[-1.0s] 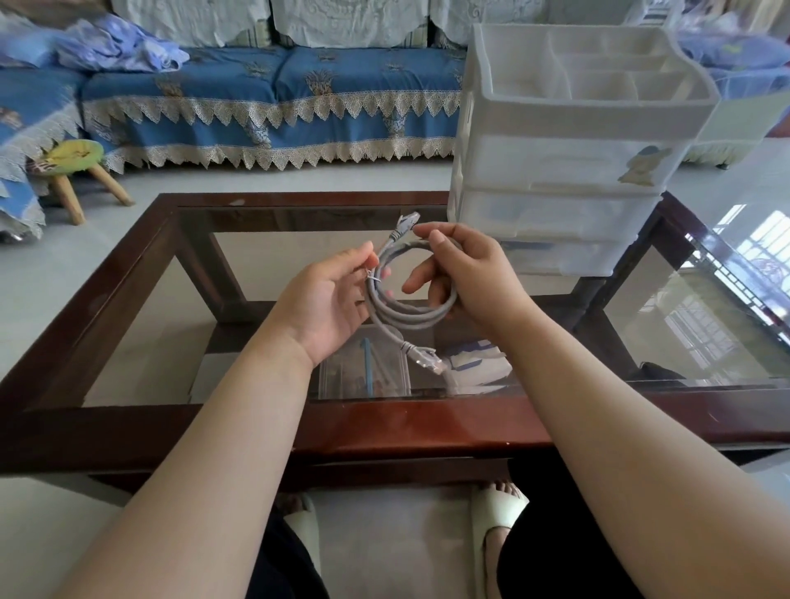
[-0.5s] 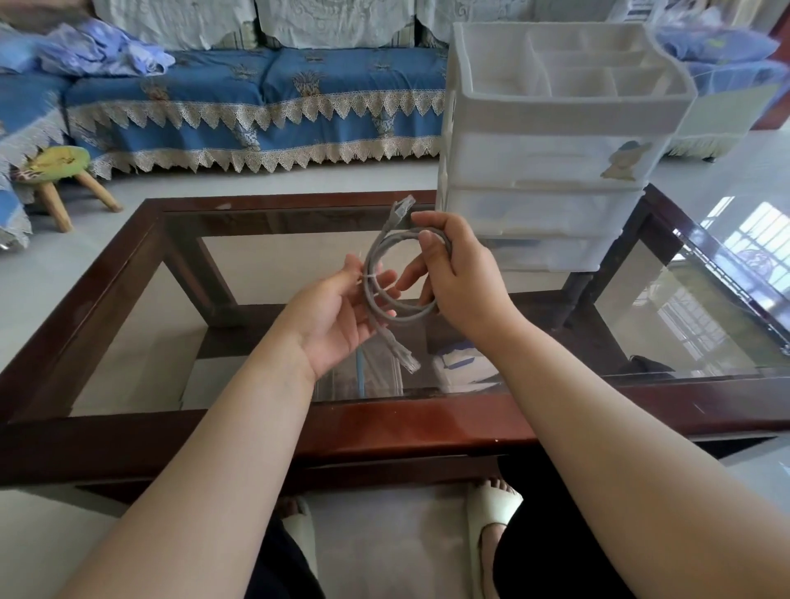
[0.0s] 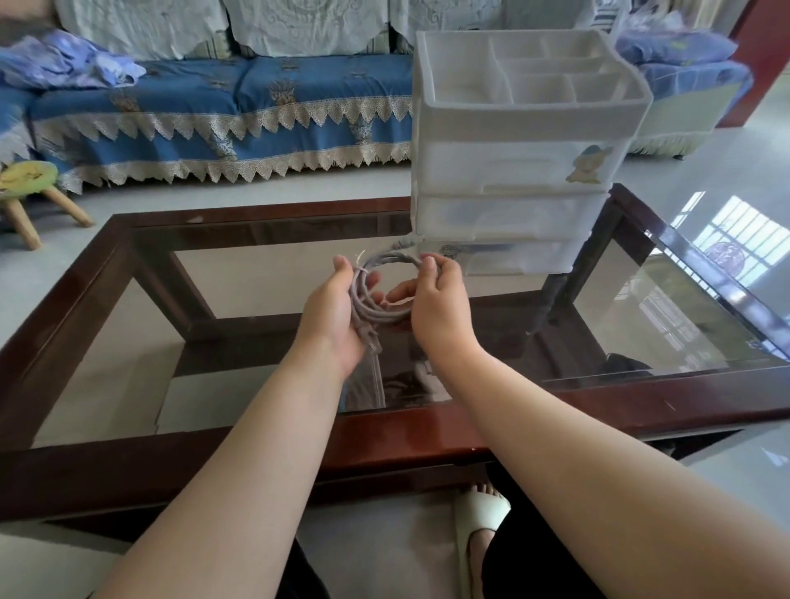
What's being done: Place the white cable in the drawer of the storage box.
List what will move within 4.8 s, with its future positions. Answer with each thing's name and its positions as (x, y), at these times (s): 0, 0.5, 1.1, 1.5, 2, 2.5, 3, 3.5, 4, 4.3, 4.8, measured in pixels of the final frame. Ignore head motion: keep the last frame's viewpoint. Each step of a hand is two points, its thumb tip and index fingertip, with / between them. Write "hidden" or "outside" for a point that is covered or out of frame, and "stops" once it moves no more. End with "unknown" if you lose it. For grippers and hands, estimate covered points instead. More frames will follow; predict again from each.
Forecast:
coiled grey-white network cable: (386, 287) (400, 258) (405, 234) (436, 241) (480, 212) (494, 211) (491, 211) (507, 213) (507, 213) (507, 213) hidden
translucent white plastic drawer: (509, 215) (509, 215) (514, 222) (512, 217) (523, 232) (532, 236) (532, 236) (532, 236) (526, 236) (524, 231) (523, 217)
left hand: (339, 259)/(376, 278) (369, 267)/(387, 262) (373, 247)/(393, 240) (400, 244)/(423, 243) (441, 202)/(458, 213) (480, 145)/(486, 95) (489, 139)/(487, 102) (488, 143)/(488, 99) (489, 149)/(487, 100) stops
right hand: (428, 257)/(421, 256) (486, 197)/(485, 227) (507, 192)/(502, 223) (487, 219)/(501, 193) (495, 239)/(500, 239) (503, 226)/(510, 231) (490, 223)/(524, 221) (505, 245)/(516, 221) (500, 231)/(515, 233) (501, 223)/(516, 219) (497, 207)/(525, 192)

